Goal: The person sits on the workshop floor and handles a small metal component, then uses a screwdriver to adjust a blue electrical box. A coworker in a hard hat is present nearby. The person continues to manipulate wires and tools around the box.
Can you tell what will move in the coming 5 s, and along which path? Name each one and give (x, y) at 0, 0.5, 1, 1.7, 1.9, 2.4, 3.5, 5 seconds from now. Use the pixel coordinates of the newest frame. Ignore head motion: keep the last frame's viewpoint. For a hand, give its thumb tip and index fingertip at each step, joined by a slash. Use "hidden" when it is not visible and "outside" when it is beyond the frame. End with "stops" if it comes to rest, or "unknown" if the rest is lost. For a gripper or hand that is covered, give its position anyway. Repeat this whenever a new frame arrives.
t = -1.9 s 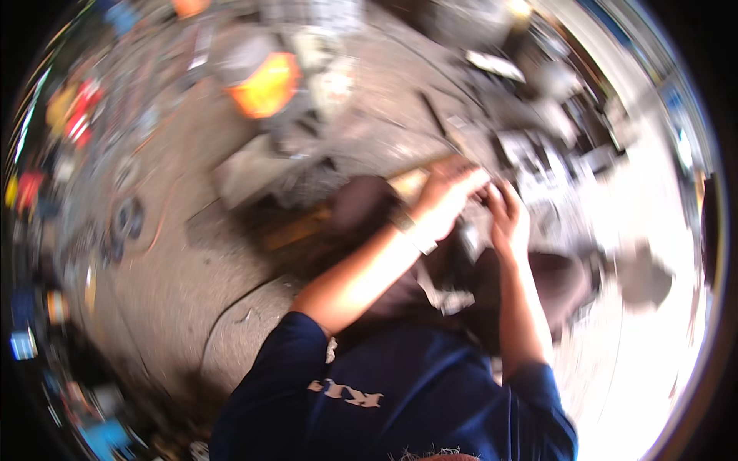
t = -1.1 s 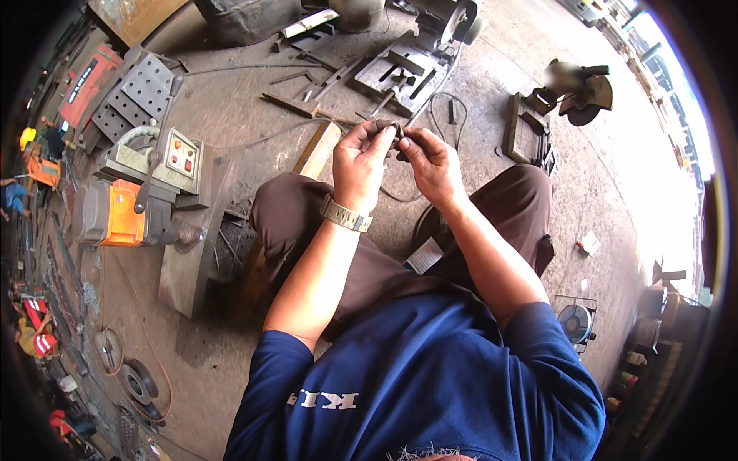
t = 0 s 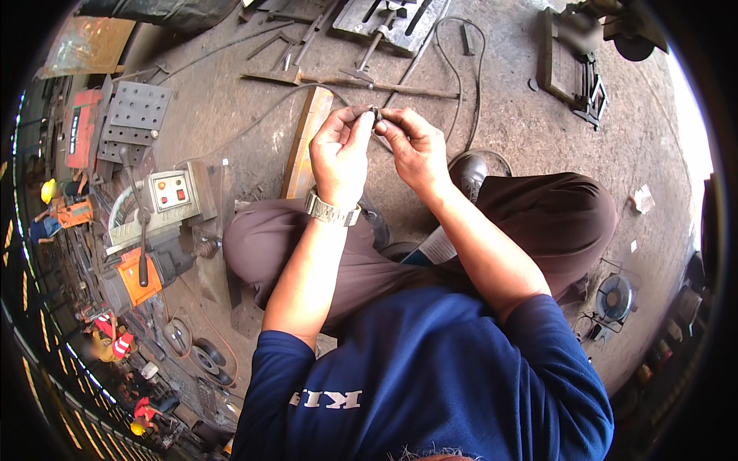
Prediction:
small dark metal drill bit: (377, 116) (371, 117) (371, 120) hidden hidden hidden (359, 117) (358, 117)
left hand: (366, 117)/(367, 108) (360, 118)/(365, 109) (357, 117)/(360, 107) (406, 149)/(406, 117) (409, 152)/(412, 125) (411, 130)/(411, 106) (351, 128)/(349, 117) (346, 120)/(348, 107)
right hand: (378, 125)/(379, 116) (374, 127)/(382, 118) (367, 132)/(379, 122) (381, 140)/(382, 120) (381, 140)/(381, 116) (381, 147)/(384, 139) (366, 129)/(360, 122) (367, 131)/(369, 119)

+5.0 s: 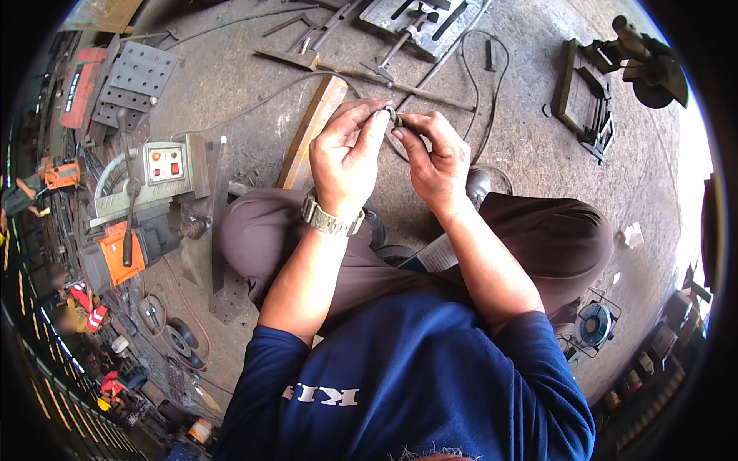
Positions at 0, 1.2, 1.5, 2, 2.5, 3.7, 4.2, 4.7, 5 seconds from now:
small dark metal drill bit: (393, 116) (389, 119) (401, 126) (410, 181) (512, 177) (664, 244) (592, 198) (612, 196) (596, 212)
left hand: (381, 118)/(386, 104) (364, 115)/(389, 105) (371, 128)/(387, 115) (372, 168)/(392, 157) (418, 112)/(442, 114) (575, 175)/(574, 173) (550, 190)/(553, 178) (472, 256)/(486, 214) (441, 281)/(445, 266)
right hand: (397, 132)/(402, 121) (396, 135)/(402, 127) (406, 145)/(415, 136) (413, 198)/(431, 191) (511, 201)/(520, 175) (654, 253)/(647, 234) (581, 213)/(583, 205) (605, 209)/(604, 204) (594, 217)/(590, 214)

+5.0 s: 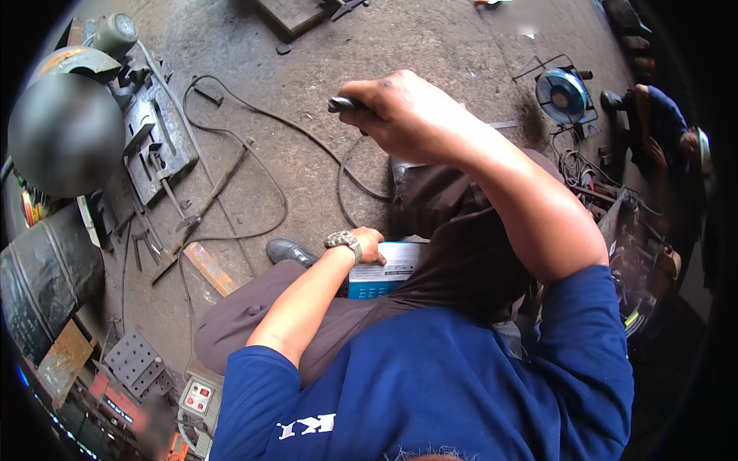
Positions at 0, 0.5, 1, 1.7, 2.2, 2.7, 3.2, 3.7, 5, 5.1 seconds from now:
small dark metal drill bit: (344, 105) (354, 84) (585, 139) (642, 70) (631, 68) (625, 114) (617, 144) (554, 159) (568, 135) hidden
left hand: (385, 265)/(379, 245) (376, 252)/(362, 229) (125, 230)/(131, 228) unknown
right hand: (345, 117)/(347, 112) (353, 88)/(352, 86) (592, 142)/(581, 140) (650, 69)/(640, 82) (633, 60)/(627, 72) unknown

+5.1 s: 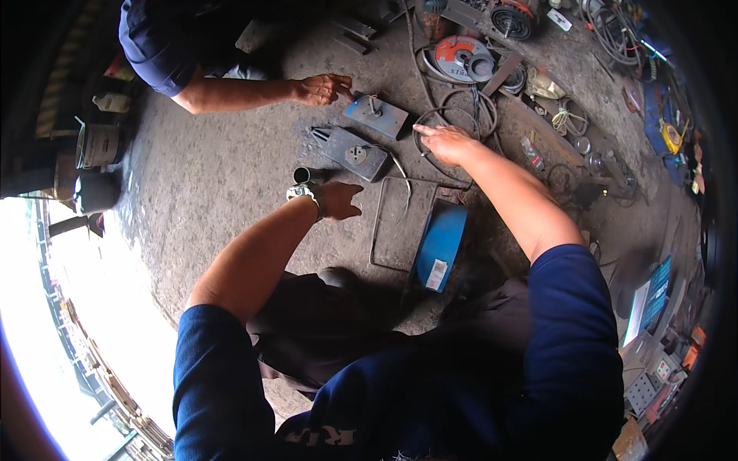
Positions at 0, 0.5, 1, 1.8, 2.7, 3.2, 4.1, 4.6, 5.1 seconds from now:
small dark metal drill bit: hidden hidden hidden (458, 143) (469, 143) (474, 144) hidden hidden hidden
left hand: (360, 213)/(361, 185) (361, 215)/(365, 180) (360, 213)/(364, 179) (399, 180)/(402, 155) (390, 177)/(393, 156) (387, 207)/(387, 180) (370, 207)/(371, 181) (355, 227)/(356, 203) (358, 230)/(360, 206)
right hand: (431, 143)/(428, 140) (420, 145)/(416, 143) (416, 144)/(407, 131) (477, 155)/(465, 140) (652, 336)/(665, 326) (487, 158)/(470, 143) (418, 130)/(400, 121) (389, 144)/(379, 140) (398, 157)/(366, 153)

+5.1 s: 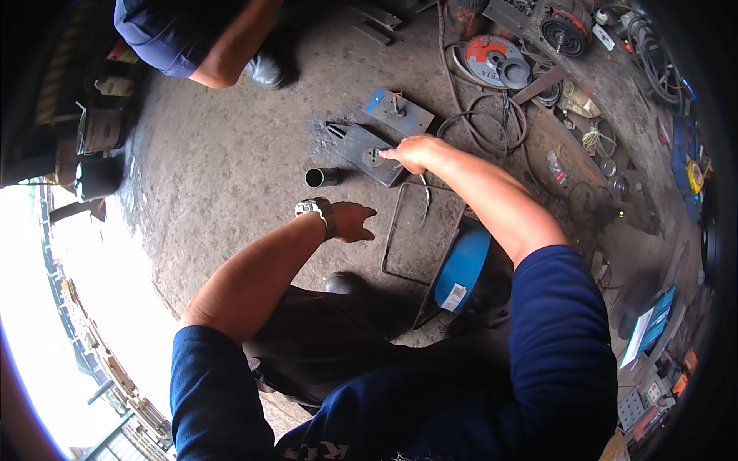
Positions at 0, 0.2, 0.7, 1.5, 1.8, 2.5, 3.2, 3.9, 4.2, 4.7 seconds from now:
small dark metal drill bit: hidden hidden hidden hidden hidden hidden hidden hidden (421, 142) (510, 157)
left hand: (371, 239)/(374, 212) (371, 237)/(373, 210) (371, 238)/(372, 211) (376, 227)/(378, 200) (371, 232)/(374, 207) (367, 233)/(368, 208) (366, 238)/(368, 209) (368, 237)/(368, 207) (377, 219)/(377, 188) (382, 206)/(382, 175)
right hand: (416, 162)/(382, 154) (413, 166)/(379, 160) (405, 147)/(385, 138) (420, 137)/(405, 132) (403, 132)/(389, 122) (406, 130)/(391, 117) (393, 155)/(374, 156) (397, 157)/(376, 155) (434, 151)/(428, 142) (528, 172)/(520, 164)

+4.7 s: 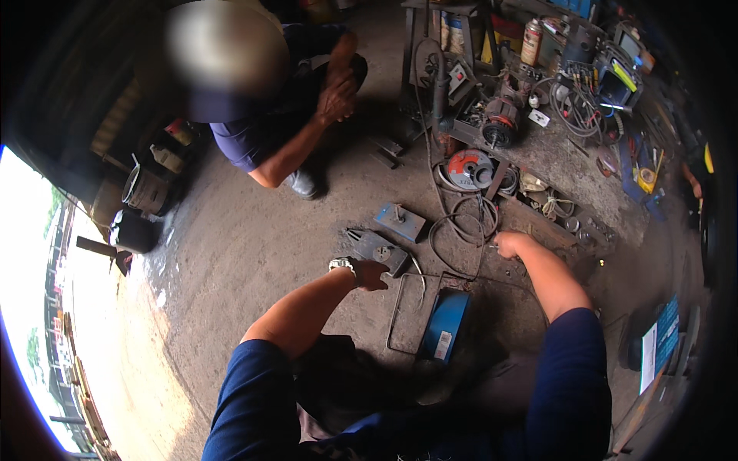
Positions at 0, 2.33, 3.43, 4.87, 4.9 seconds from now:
small dark metal drill bit: (492, 244) (514, 220) (590, 291) (514, 232) (515, 232)
left hand: (391, 289)/(391, 267) (406, 261)/(408, 240) (414, 232)/(418, 215) (373, 252)/(373, 235) (372, 252)/(372, 235)
right hand: (508, 252)/(502, 248) (512, 230)/(508, 219) (591, 293)/(586, 283) (520, 240)/(515, 227) (519, 240)/(514, 227)

